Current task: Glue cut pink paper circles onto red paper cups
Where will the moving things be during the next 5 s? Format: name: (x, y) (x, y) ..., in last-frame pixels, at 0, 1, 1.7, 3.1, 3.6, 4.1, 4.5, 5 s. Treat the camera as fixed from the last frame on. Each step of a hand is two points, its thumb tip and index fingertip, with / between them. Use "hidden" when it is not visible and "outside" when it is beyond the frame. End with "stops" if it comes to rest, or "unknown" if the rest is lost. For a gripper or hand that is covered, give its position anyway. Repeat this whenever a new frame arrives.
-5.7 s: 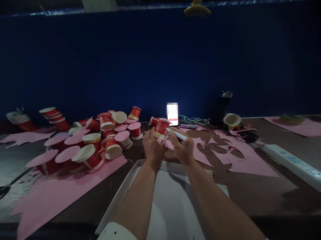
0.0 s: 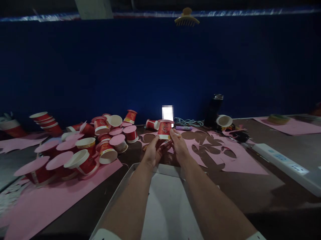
red paper cup with pink paper circle: (165, 129) (161, 132) (157, 135) (157, 135) (157, 134) (158, 137) stops
white glue pen with yellow end: (176, 133) hidden (172, 135) (169, 136) (167, 136) (171, 135) stops
left hand: (159, 136)/(164, 134) (161, 135)/(163, 138) (157, 137)/(156, 138) stops
right hand: (171, 130)/(170, 129) (164, 133)/(167, 129) (166, 134)/(164, 131) (163, 136)/(161, 133) (161, 136)/(159, 133) (166, 134)/(163, 132) stops

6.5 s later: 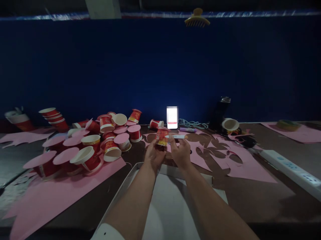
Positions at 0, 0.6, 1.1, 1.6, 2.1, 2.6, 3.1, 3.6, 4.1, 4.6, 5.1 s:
left hand: (159, 138)/(159, 137) (159, 138)/(159, 137) (159, 138)/(159, 138) (156, 137)/(157, 136) (160, 134)/(164, 135) (166, 139)/(164, 138) stops

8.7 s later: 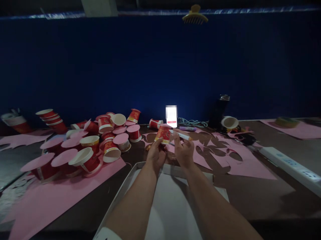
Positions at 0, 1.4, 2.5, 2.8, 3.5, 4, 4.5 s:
right hand: (176, 133)/(173, 130) (177, 133)/(173, 130) (169, 135)/(170, 134) (168, 135)/(170, 133) (179, 132)/(177, 128) stops

